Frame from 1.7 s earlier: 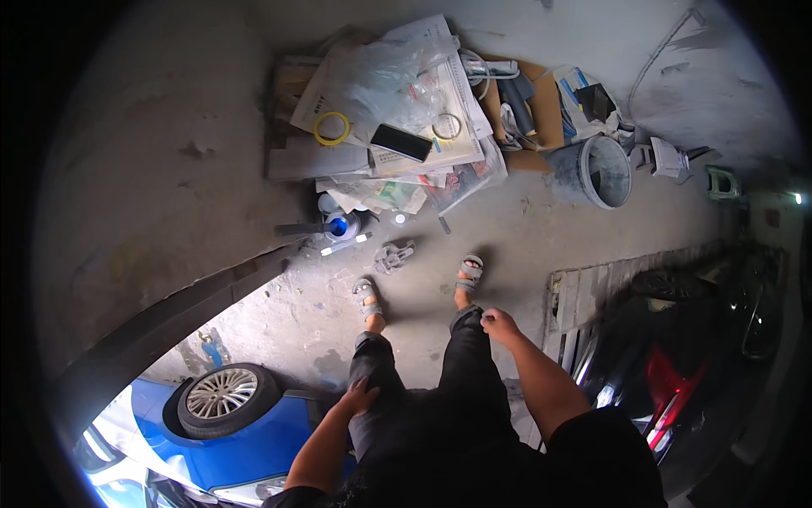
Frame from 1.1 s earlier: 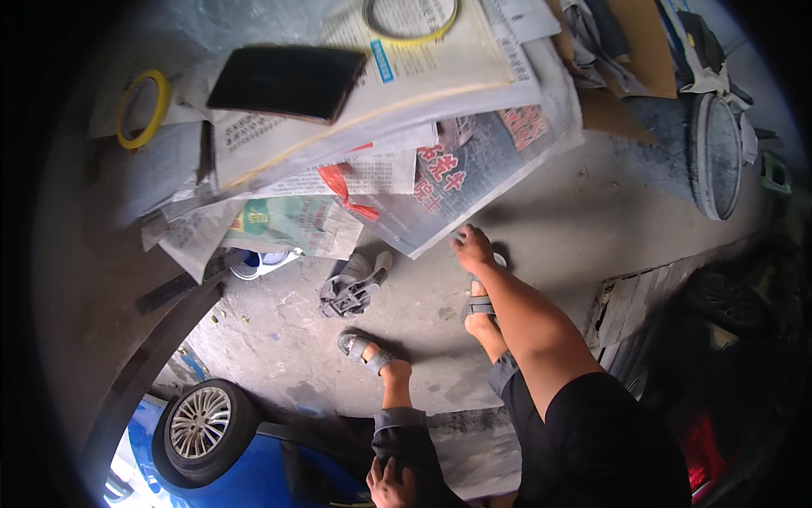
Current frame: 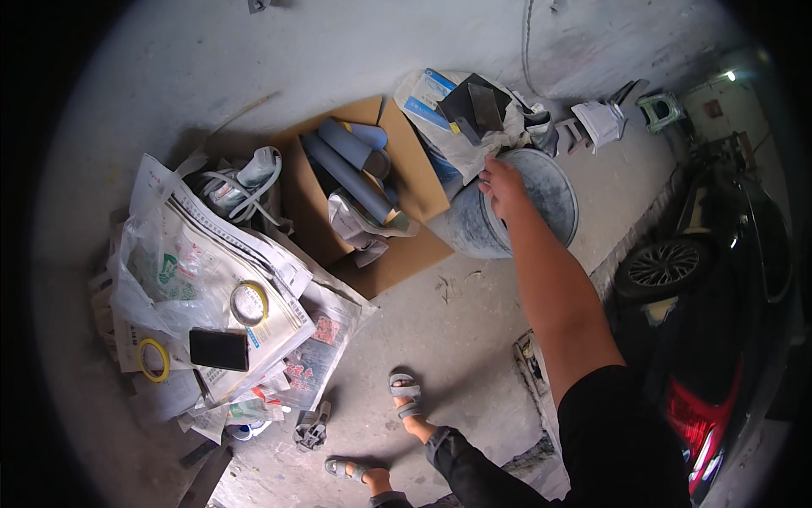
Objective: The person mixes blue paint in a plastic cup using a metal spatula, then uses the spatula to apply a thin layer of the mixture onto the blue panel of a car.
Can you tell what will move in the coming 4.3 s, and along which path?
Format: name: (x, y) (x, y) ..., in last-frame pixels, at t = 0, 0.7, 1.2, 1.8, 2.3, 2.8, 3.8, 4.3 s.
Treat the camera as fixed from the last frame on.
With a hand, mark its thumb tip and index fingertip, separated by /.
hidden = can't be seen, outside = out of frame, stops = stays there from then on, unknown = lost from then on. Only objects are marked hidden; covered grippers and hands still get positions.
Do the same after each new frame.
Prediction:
clear plastic cup of blue paint: (239, 432) (239, 432) (239, 432) (239, 432) (238, 429) (258, 472) hidden hidden
long metal spatula: (204, 453) (204, 453) (204, 453) (204, 453) (203, 451) (202, 489) hidden hidden
paint can with gray pouring lid: (312, 427) (312, 427) (318, 422) (354, 439) (457, 418) (461, 428) outside hidden
left hand: outside outside outside (274, 450)/(269, 445) (250, 429)/(256, 434) (275, 472)/(277, 466) outside unknown
right hand: (484, 162)/(483, 163) (386, 441)/(386, 428) (342, 415)/(332, 393) (387, 446)/(395, 423) (492, 426)/(507, 411) (495, 420)/(511, 418) (491, 501)/(515, 463) unknown

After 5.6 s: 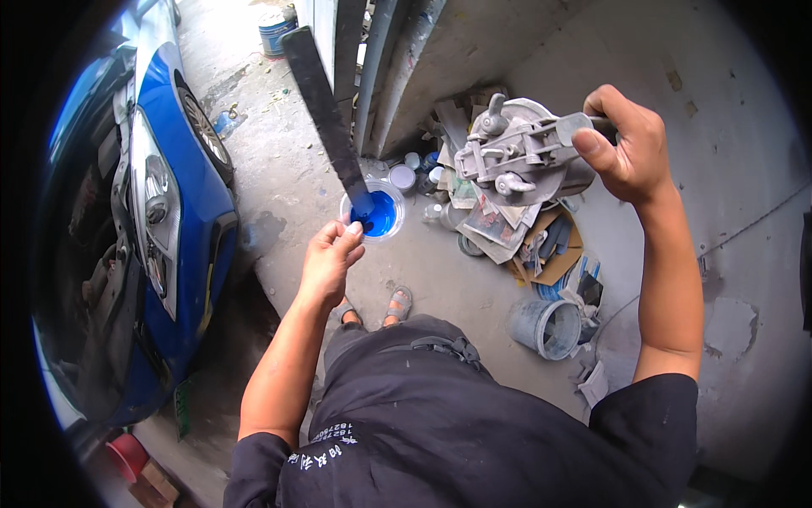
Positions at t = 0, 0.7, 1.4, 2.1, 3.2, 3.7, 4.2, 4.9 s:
clear plastic cup of blue paint: (373, 212) (414, 208) (410, 211) (367, 202) (287, 232) (255, 219) (239, 246) (221, 270)
long metal spatula: (327, 122) (397, 98) (392, 99) (338, 108) (252, 200) (187, 207) (157, 252) (85, 290)
paint can with gray pouring lid: (523, 152) (488, 170) (480, 177) (448, 157) (406, 225) stops
left hand: (355, 225)/(347, 242) (397, 220)/(391, 234) (393, 223)/(389, 234) (348, 213)/(343, 229) (274, 251)/(271, 249) (239, 250)/(242, 246) (231, 278)/(234, 268) (215, 309)/(217, 300)
right hand: (568, 136)/(597, 125) (554, 150)/(571, 130) (542, 157)/(556, 136) (496, 118)/(531, 123) (411, 243)/(416, 244) (417, 151)/(393, 104) (537, 198)/(486, 139) (184, 398)/(169, 327)

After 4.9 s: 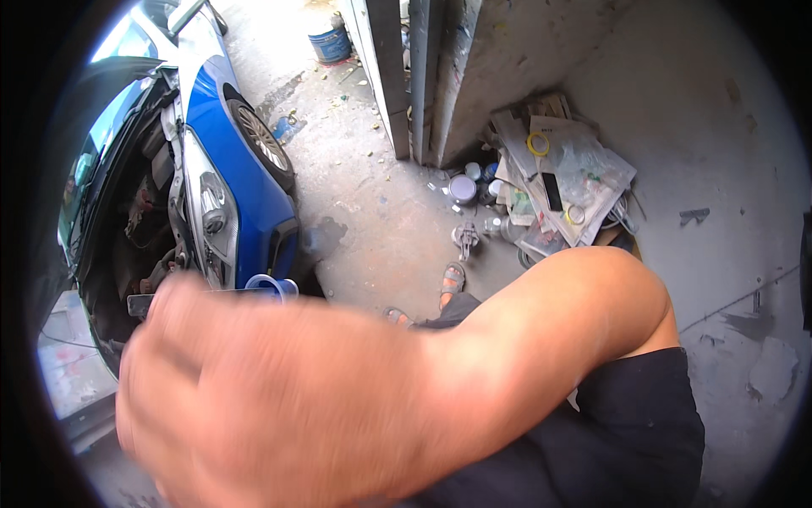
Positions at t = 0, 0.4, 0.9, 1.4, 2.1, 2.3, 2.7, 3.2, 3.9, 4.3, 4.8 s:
clear plastic cup of blue paint: (272, 290) (270, 306) (271, 313) (272, 315) (344, 274) (374, 265) (375, 242) (307, 276) (293, 303) (284, 314) (277, 304)
long metal spatula: (142, 305) (203, 306) (207, 312) (209, 308) (259, 208) (280, 164) (287, 134) (193, 218) (193, 282) (183, 282) (178, 283)
left hand: (265, 321)/(268, 314) (263, 328)/(266, 321) (264, 334)/(268, 326) (263, 337)/(268, 328) (324, 291)/(324, 299) (346, 286)/(351, 285) (376, 311)/(329, 243) (345, 293)/(291, 253) (320, 322)/(269, 286) (317, 324)/(264, 292) (307, 310)/(258, 281)
right hand: (218, 447)/(207, 405) (316, 318)/(303, 292) (371, 412)/(338, 378) (508, 332)/(501, 309) (423, 302)/(417, 250) (369, 294)/(371, 239) (363, 278)/(369, 217) (390, 283)/(360, 206) outside (628, 208)/(600, 94) (345, 457)/(344, 422)

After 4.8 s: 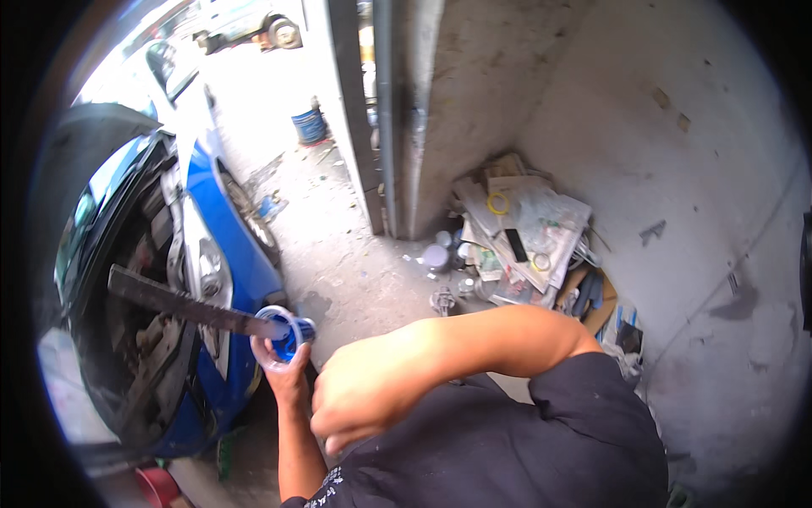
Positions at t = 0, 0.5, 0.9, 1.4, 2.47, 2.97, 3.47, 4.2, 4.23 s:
clear plastic cup of blue paint: (282, 337) (359, 312) (368, 305) (372, 302) (382, 314) (390, 321) (390, 324) (387, 316) (384, 315)
long metal spatula: (194, 307) (305, 217) (340, 241) (391, 218) (418, 280) (416, 245) (441, 252) (412, 317) (416, 324)
left hand: (308, 343)/(265, 317) (379, 331)/(349, 289) (386, 323)/(354, 284) (390, 322)/(362, 285) (391, 342)/(376, 292) (397, 352)/(390, 300) (401, 354)/(395, 300) (398, 337)/(378, 294) (396, 337)/(376, 295)
right hand: (345, 439)/(345, 413) (309, 265)/(309, 222) (341, 285)/(345, 267) (386, 246)/(384, 231) (404, 294)/(392, 283) (409, 288)/(397, 273) (428, 277)/(421, 264) (393, 307)/(378, 302) (397, 307)/(383, 302)

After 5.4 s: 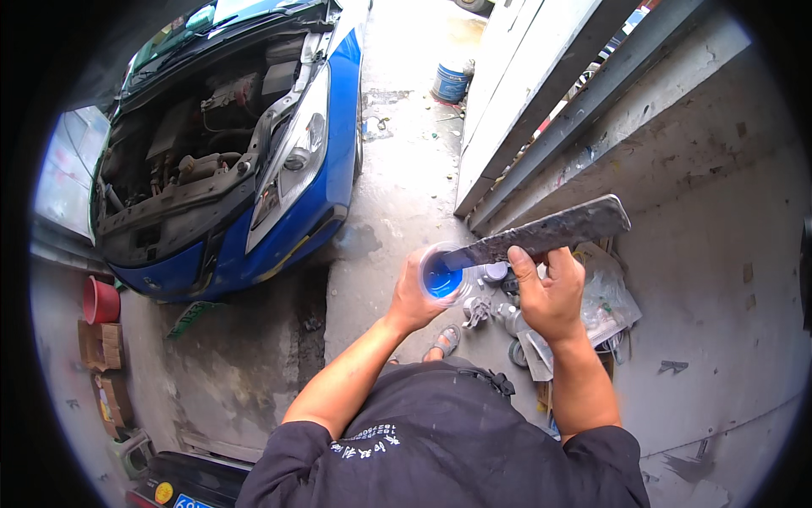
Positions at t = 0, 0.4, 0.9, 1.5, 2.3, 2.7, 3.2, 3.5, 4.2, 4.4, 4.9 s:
clear plastic cup of blue paint: (443, 273) (430, 265) (431, 265) (454, 287) (430, 177) (431, 149) (388, 103) (363, 96) (347, 88) (346, 87) (364, 89)
long metal spatula: (535, 236) (545, 247) (543, 251) (563, 244) (471, 102) (414, 68) (424, 42) (390, 50) (359, 53) (355, 53) (367, 34)
left hand: (458, 290)/(434, 247) (451, 282)/(416, 239) (451, 286)/(419, 240) (464, 309)/(453, 262) (450, 191)/(424, 160) (439, 159)/(432, 138) (401, 109)/(382, 94) (376, 99)/(354, 90) (362, 85)/(337, 87) (361, 85)/(336, 87) (378, 91)/(352, 83)
right hand: (519, 256)/(525, 245) (577, 246)/(579, 245) (588, 251)/(589, 245) (542, 258)/(543, 252) (472, 115)/(470, 107) (427, 78)/(428, 69) (415, 50)/(420, 49) (388, 53)/(391, 56) (366, 39)/(365, 42) (363, 38)/(361, 41) (371, 42)/(370, 39)

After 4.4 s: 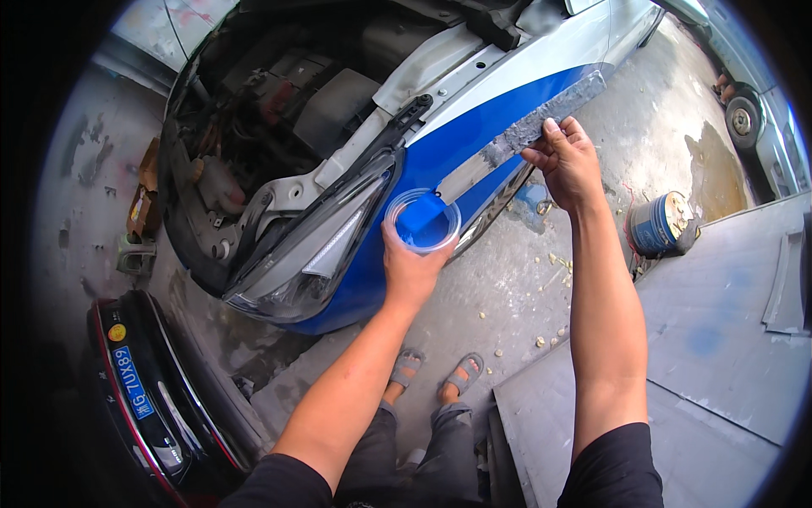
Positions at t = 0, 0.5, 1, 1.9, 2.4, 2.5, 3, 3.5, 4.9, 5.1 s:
clear plastic cup of blue paint: (422, 222) (433, 272) (440, 410) outside (380, 484) (380, 482) outside outside outside outside
long metal spatula: (507, 145) (498, 173) (428, 265) (362, 500) (380, 481) (381, 479) (357, 488) outside outside outside
paint can with gray pouring lid: (415, 464) (415, 464) (415, 464) (415, 464) (416, 463) (416, 464) (335, 507) outside outside outside
left hand: (454, 239)/(407, 205) (457, 295)/(422, 240) (441, 440)/(463, 388) outside/(384, 504) (374, 490)/(396, 477) (374, 489)/(396, 476) outside outside outside outside
right hand: (547, 120)/(542, 120) (481, 223)/(491, 206) (463, 461)/(496, 432) (343, 497)/(346, 494) (396, 459)/(397, 457) (398, 459)/(399, 457) (336, 507)/(331, 503) outside unknown

